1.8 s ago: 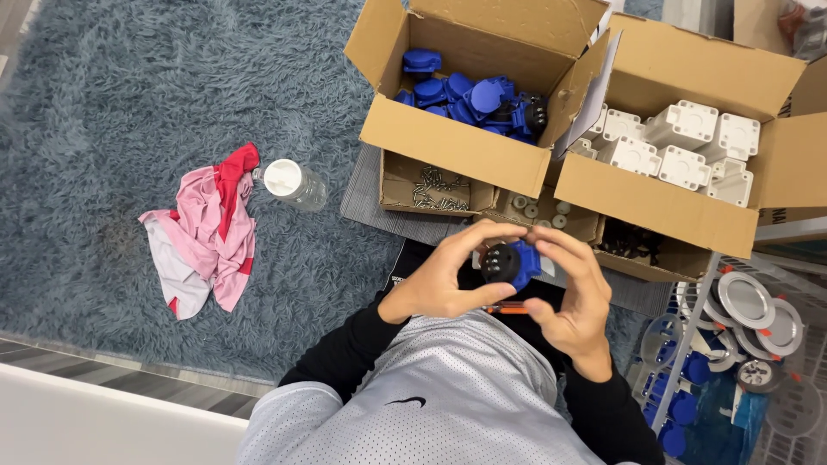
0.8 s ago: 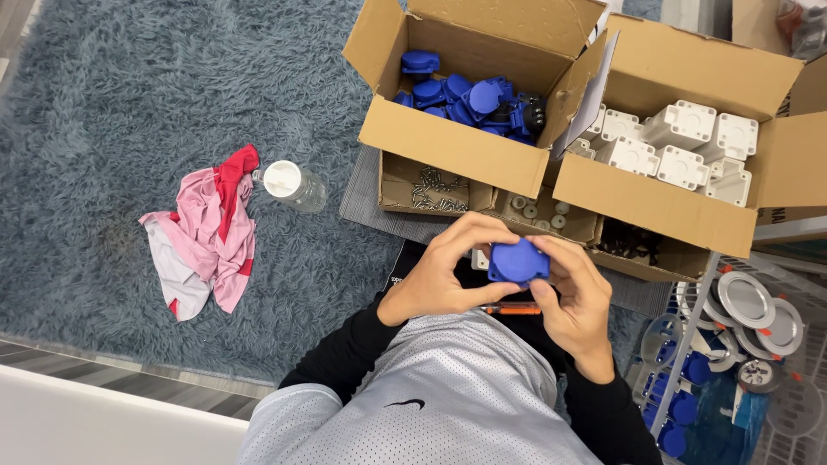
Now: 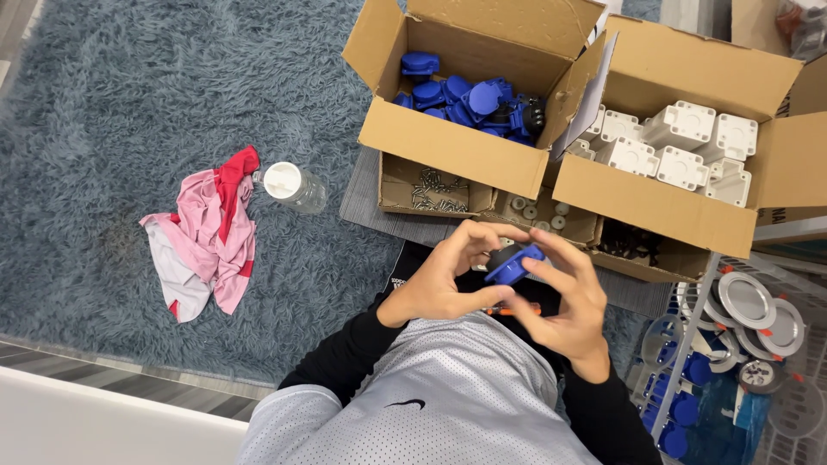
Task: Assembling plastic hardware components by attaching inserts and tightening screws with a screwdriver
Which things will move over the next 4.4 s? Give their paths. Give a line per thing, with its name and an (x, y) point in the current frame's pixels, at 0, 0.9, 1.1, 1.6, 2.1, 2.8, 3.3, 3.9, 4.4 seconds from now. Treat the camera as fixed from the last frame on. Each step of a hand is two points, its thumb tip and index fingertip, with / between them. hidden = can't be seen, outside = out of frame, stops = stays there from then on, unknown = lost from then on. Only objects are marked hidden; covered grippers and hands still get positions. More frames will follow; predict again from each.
blue socket insert with hinged lid: (513, 264) (524, 276) (527, 283) (524, 281) (516, 278) (514, 278) (520, 291) (515, 292) (512, 287)
left hand: (511, 294)/(502, 250) (501, 273)/(526, 252) (506, 285)/(536, 270) (504, 280)/(524, 260) (507, 298)/(524, 251) (509, 287)/(525, 255) (499, 275)/(524, 269) (495, 262)/(520, 256) (495, 264)/(520, 245)
right hand: (500, 289)/(525, 260) (558, 304)/(542, 259) (611, 267)/(565, 243) (570, 313)/(555, 255) (498, 308)/(536, 262) (491, 303)/(525, 267) (515, 325)/(531, 278) (495, 329)/(533, 271) (491, 314)/(531, 270)

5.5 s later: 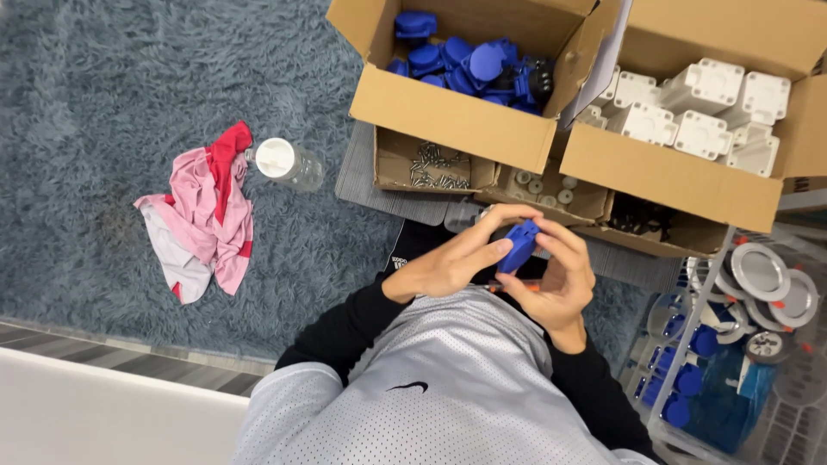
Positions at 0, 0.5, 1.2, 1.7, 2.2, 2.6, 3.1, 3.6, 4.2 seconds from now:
blue socket insert with hinged lid: (518, 245) (469, 70) (442, 67) (424, 66) stops
white plastic housing: (500, 221) (500, 221) (506, 222) (533, 251) (528, 239) (531, 235) (533, 248) (519, 230) (511, 221)
left hand: (506, 239)/(536, 207) (479, 92)/(474, 44) (491, 138)/(494, 127) (503, 261)/(515, 201) (517, 271)/(512, 190) (521, 275)/(510, 192) (499, 262)/(516, 203) (473, 223)/(512, 193) (464, 218)/(503, 191)
right hand: (495, 272)/(542, 235) (527, 244)/(543, 229) (486, 246)/(507, 239) (511, 299)/(564, 234) (514, 289)/(560, 231) (527, 266)/(568, 215) (514, 272)/(555, 231) (506, 252)/(545, 214) (520, 252)/(560, 211)

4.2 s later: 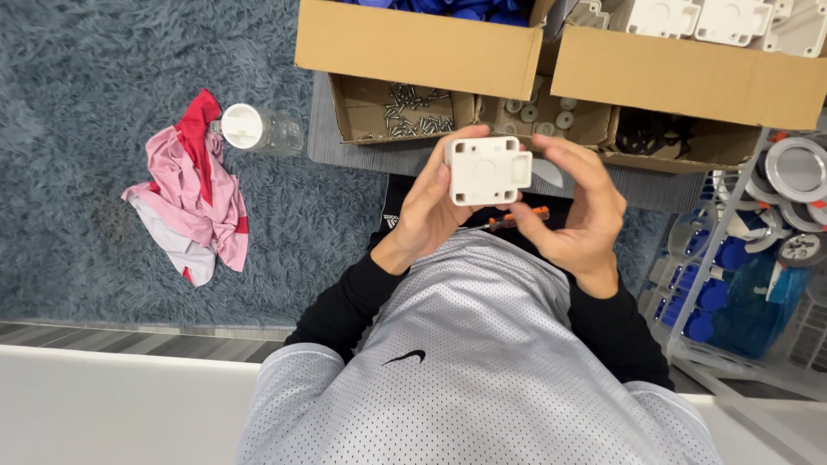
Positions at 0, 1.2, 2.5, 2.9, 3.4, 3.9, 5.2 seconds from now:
white plastic housing: (487, 171) (468, 173) (459, 170) (459, 172) (461, 175) stops
small metal piece: hidden (540, 185) (473, 174) (476, 172) (478, 177) (475, 186) (481, 185)
left hand: (440, 171)/(484, 129) (425, 170)/(468, 138) (445, 153)/(466, 132) (449, 158)/(467, 134) (453, 157)/(469, 133) (450, 154)/(469, 135) (457, 157)/(473, 136)
right hand: (508, 200)/(550, 146) (549, 185)/(547, 177) (479, 179)/(477, 174) (484, 178)/(481, 173) (487, 181)/(483, 178) (484, 187)/(480, 186) (490, 190)/(487, 186)

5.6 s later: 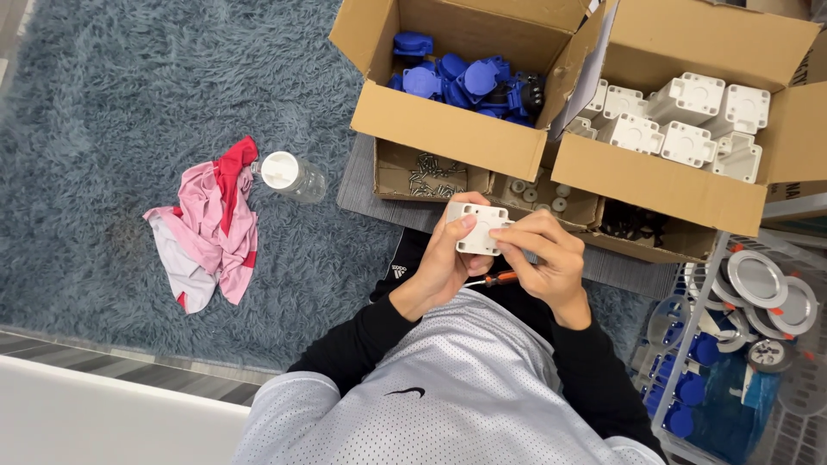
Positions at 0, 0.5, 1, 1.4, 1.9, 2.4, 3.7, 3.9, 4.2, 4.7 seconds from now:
white plastic housing: (479, 229) (480, 231) (479, 230) (479, 229) (482, 224) (482, 228) (479, 231) (472, 236) (479, 250) (504, 262)
small metal piece: (492, 232) (492, 237) (492, 234) (494, 230) (509, 207) (507, 201) (519, 231) (521, 244) (521, 240) hidden
left hand: (471, 213)/(485, 201) (472, 215)/(486, 202) (473, 217)/(484, 202) (472, 215)/(486, 203) (452, 199)/(481, 197) (453, 205)/(483, 202) (469, 237)/(476, 202) (475, 259)/(462, 186) (467, 230)/(490, 219) (511, 286)/(515, 237)
right hand: (498, 238)/(496, 234) (499, 240)/(496, 239) (498, 241)/(496, 237) (500, 237)/(497, 231) (512, 212)/(513, 205) (511, 206)/(511, 200) (532, 239)/(529, 234) (524, 250)/(524, 245) (527, 248)/(522, 242) (543, 285)/(551, 240)

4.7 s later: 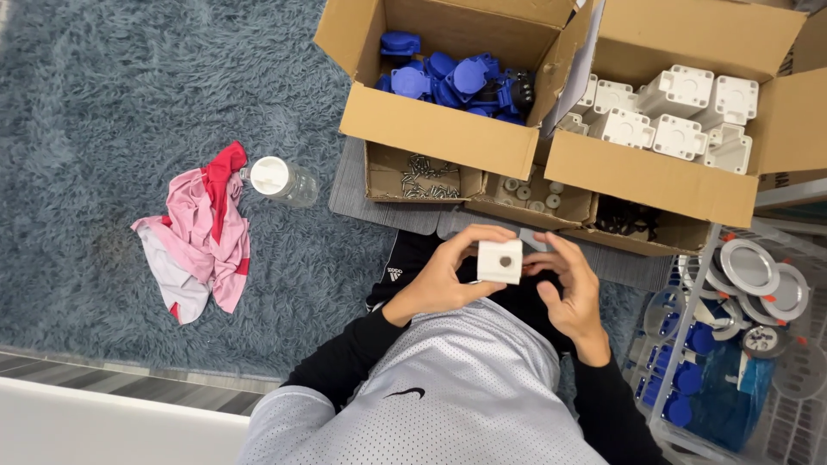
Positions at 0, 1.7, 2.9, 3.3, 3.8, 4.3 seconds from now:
white plastic housing: (499, 261) (643, 84) stops
left hand: (506, 285)/(508, 235) (503, 263)/(508, 239) (502, 266)/(507, 248) (504, 263)/(508, 249) (510, 263)/(513, 255) (469, 278)/(475, 266)
right hand: (538, 282)/(544, 237) (772, 315)/(781, 308) (682, 354)/(697, 373) (672, 365)/(679, 365) (701, 341)/(721, 345) (683, 324)/(700, 320)

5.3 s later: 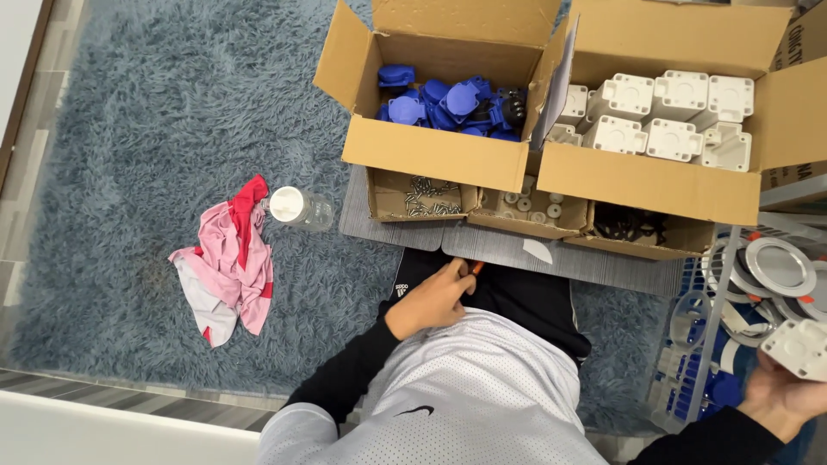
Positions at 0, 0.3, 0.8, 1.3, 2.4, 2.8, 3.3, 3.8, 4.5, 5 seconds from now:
assembled white socket with blue lid: (796, 350) (765, 322) (483, 272) (478, 266) (485, 266) (483, 262) (486, 266) (481, 265) stops
orange-handled screwdriver: (474, 269) (497, 300) (494, 304) stops
left hand: (457, 304)/(469, 294) (452, 317)/(466, 320) (456, 315)/(457, 308) (472, 275)/(478, 258) (479, 270)/(478, 269) (486, 261)/(481, 253) (468, 266)/(489, 262) (490, 267)/(483, 252) (476, 264)/(471, 257) (480, 239)/(485, 226)
right hand: outside/(817, 327) (769, 354)/(787, 289) (474, 292)/(487, 249) (467, 277)/(477, 241) (474, 272)/(482, 241) stops

